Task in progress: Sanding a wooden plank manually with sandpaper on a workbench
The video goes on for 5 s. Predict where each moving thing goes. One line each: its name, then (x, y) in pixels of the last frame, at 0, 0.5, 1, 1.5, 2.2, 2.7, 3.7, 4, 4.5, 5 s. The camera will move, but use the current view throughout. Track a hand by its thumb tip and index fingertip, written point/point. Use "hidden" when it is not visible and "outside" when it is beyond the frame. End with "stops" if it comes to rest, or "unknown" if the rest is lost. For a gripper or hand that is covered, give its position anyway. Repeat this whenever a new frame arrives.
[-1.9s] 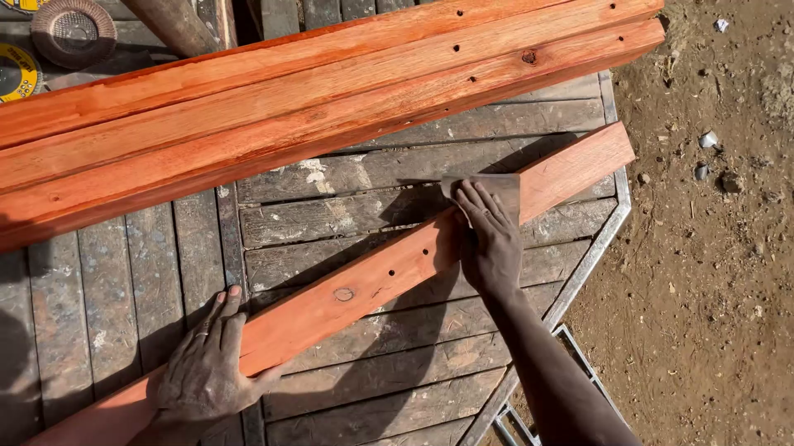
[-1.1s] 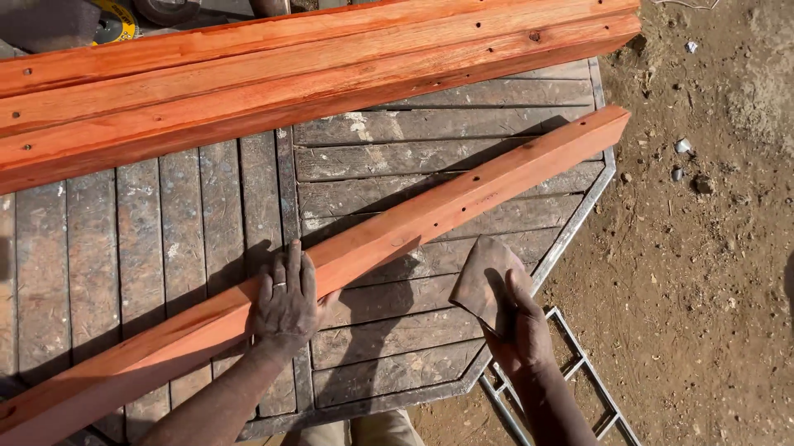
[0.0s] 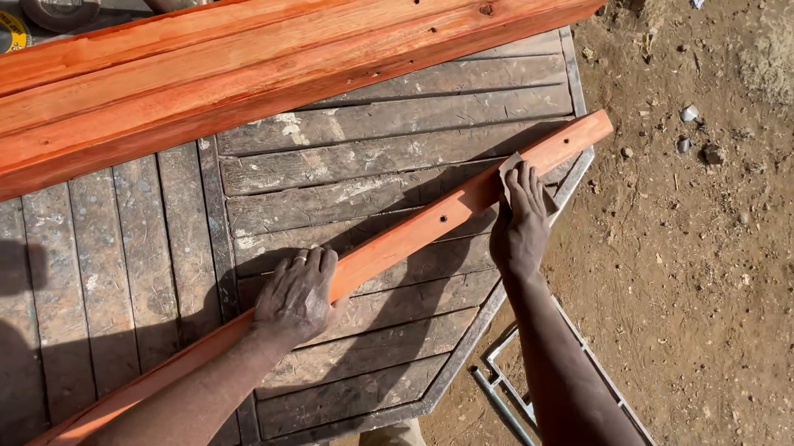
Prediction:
reddish wooden plank: (329, 280) (345, 275) (353, 271) (355, 271) (347, 275) (328, 285) (278, 307) (260, 314) (262, 312) (250, 311)
folded sandpaper sheet: (524, 182) (544, 159) (540, 151) (485, 186) (595, 122) (546, 153) (355, 281) (345, 280) (341, 301) (259, 361)
left hand: (337, 306)/(330, 261) (346, 301)/(325, 265) (341, 311)/(320, 266) (338, 315)/(319, 267) (339, 308)/(320, 263) (338, 305)/(324, 267) (353, 291)/(349, 265) (346, 303)/(344, 262) (347, 326)/(343, 290) (275, 388)/(265, 350)
right hand: (501, 197)/(510, 169) (525, 179)/(532, 145) (523, 173)/(525, 141) (475, 215)/(457, 181) (584, 137)/(578, 116) (522, 185)/(530, 146) (397, 164)/(425, 184) (398, 160)/(432, 187) (401, 163)/(448, 192) (406, 166)/(440, 186)

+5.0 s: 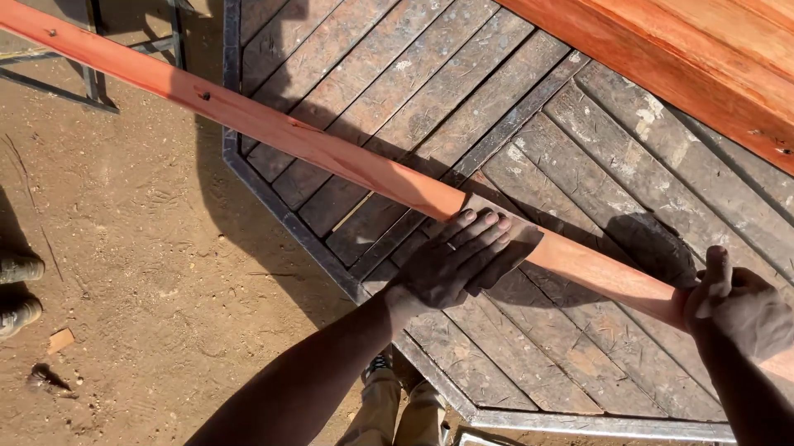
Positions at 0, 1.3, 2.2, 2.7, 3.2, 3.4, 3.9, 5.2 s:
reddish wooden plank: (428, 198) (448, 206) (459, 213) (440, 192) (450, 201) (455, 205) (395, 177) (341, 144)
folded sandpaper sheet: (500, 240) (388, 171) (561, 248) (487, 212) (472, 189) (270, 110) (156, 58) (145, 42)
left hand: (485, 272)/(512, 239) (404, 199)/(407, 170) (535, 266)/(557, 238) (489, 257)/(498, 217) (477, 223)/(476, 183) (290, 125)/(283, 91) (188, 93)/(185, 58) (133, 68)/(140, 38)
right hand: (706, 243)/(708, 291) (729, 253)/(711, 278) (722, 248)/(729, 293) (620, 300)/(664, 290) unknown

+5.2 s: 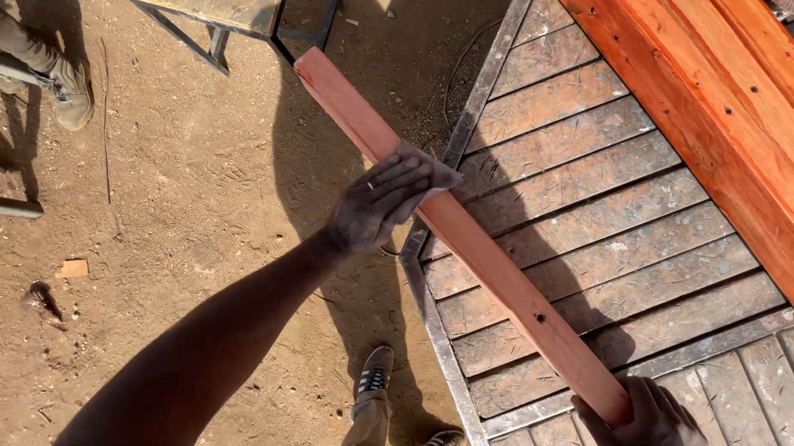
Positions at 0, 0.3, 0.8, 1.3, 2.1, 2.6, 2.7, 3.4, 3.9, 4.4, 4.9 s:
reddish wooden plank: (515, 291) (503, 284) (494, 272) (498, 274) (511, 286) (533, 319) (530, 320) (564, 356) (597, 388) (662, 388) (626, 383)
folded sandpaper sheet: (424, 177) (383, 126) (365, 112) (337, 84) (555, 326) (514, 271) (414, 152) (469, 220) (536, 276) (527, 200) (551, 273)
left hand: (400, 197)/(420, 169) (372, 142)/(380, 110) (361, 134)/(368, 105) (338, 132)/(353, 97) (519, 321)/(537, 308) (497, 276)/(514, 263) (424, 175)/(434, 152) (481, 266)/(483, 233) (528, 313)/(550, 284) (528, 222)/(533, 211) (555, 309)/(575, 275)
right hand: (578, 388)/(614, 393) (579, 390)/(610, 393) (578, 388)/(607, 385) (575, 391)/(605, 382) (580, 396)/(611, 393) (577, 394)/(606, 384) (577, 396)/(608, 385) (579, 391)/(609, 387) outside/(675, 444) outside outside/(739, 431)

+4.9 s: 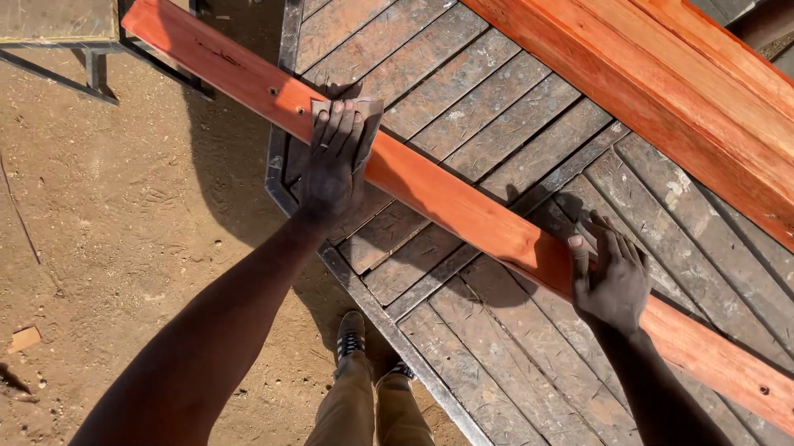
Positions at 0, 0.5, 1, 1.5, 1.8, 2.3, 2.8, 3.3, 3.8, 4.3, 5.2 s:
reddish wooden plank: (484, 223) (438, 201) (348, 139) (338, 131) (331, 142) (328, 128) (326, 127) (334, 127) (339, 138) (366, 148) (489, 234)
folded sandpaper sheet: (350, 126) (214, 53) outside outside (84, 69) (149, 4) outside outside (198, 9) (269, 72) (429, 175)
left hand: (369, 160)/(372, 123) (238, 81)/(232, 46) (171, 28)/outside (102, 4)/(138, 19) (97, 77)/(87, 58) (150, 30)/(153, 4) (131, 30)/(142, 3) outside (196, 36)/(195, 6) (248, 91)/(269, 72) (435, 204)/(427, 174)
right hand: (575, 243)/(579, 226) (474, 196)/(496, 182) (346, 83)/(363, 109) (332, 89)/(356, 117) (333, 90)/(352, 116) (334, 89)/(354, 119) (330, 87)/(352, 118) (324, 82)/(347, 113) (345, 82)/(362, 106) (413, 61)/(397, 74) (587, 242)/(602, 265)

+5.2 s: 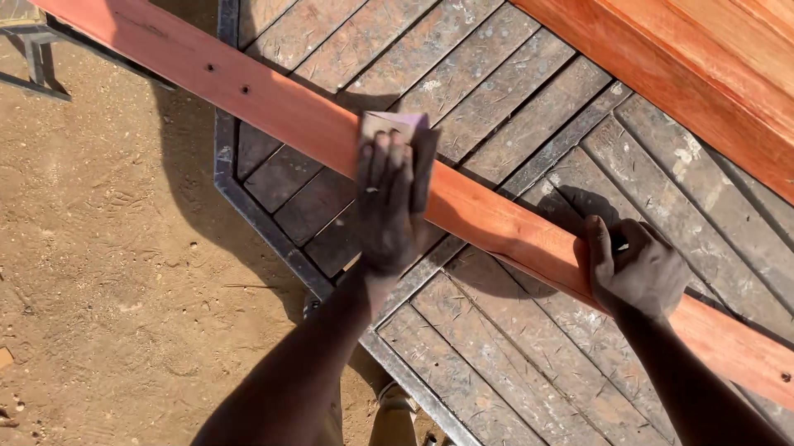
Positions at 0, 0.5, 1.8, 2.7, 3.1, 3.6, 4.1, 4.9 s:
reddish wooden plank: (478, 214) (482, 214) (476, 215) (477, 210) (473, 204) (347, 134) (326, 132) (398, 148)
folded sandpaper sheet: (399, 151) (402, 139) (427, 165) (611, 271) (239, 65) outside outside (357, 82)
left hand: (409, 187)/(397, 150) (423, 194)/(414, 148) (417, 202)/(423, 173) (566, 294)/(606, 272) (255, 109)/(259, 77) (80, 6)/outside outside (358, 110)/(361, 88)
right hand: (589, 218)/(606, 242) (612, 226)/(626, 253) (622, 212)/(630, 258) (677, 222)/(651, 241) (553, 210)/(567, 208) (354, 175)/(362, 109) (344, 168)/(355, 102) (358, 128)/(367, 102)

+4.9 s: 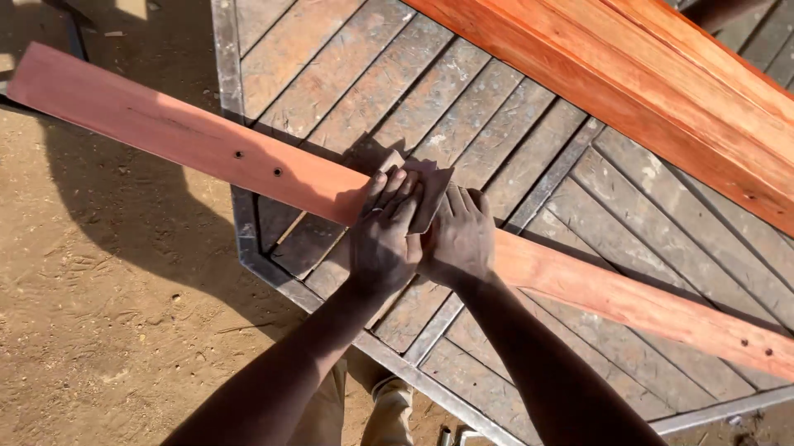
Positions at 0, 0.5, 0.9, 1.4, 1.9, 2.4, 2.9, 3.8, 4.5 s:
reddish wooden plank: (453, 235) (590, 292) (563, 292) (521, 269) (526, 272) (513, 274) (526, 274) (695, 337) (678, 336)
folded sandpaper sheet: (417, 188) (657, 380) (721, 380) (565, 277) (547, 286) (538, 276) (663, 312) (758, 367) outside
left hand: (422, 212)/(421, 192) (626, 435)/(663, 404) (499, 253)/(502, 209) (450, 281)/(473, 225) (457, 287)/(469, 223) (438, 278)/(460, 217) (453, 278)/(466, 217) (665, 358)/(694, 299) (644, 352)/(660, 302)
right hand: (420, 226)/(426, 203) (684, 378)/(658, 347) (749, 402)/(751, 371) (563, 303)/(583, 269) (539, 311)/(554, 276) (542, 312)/(553, 267) (654, 339)/(665, 304) (754, 378)/(778, 353) outside

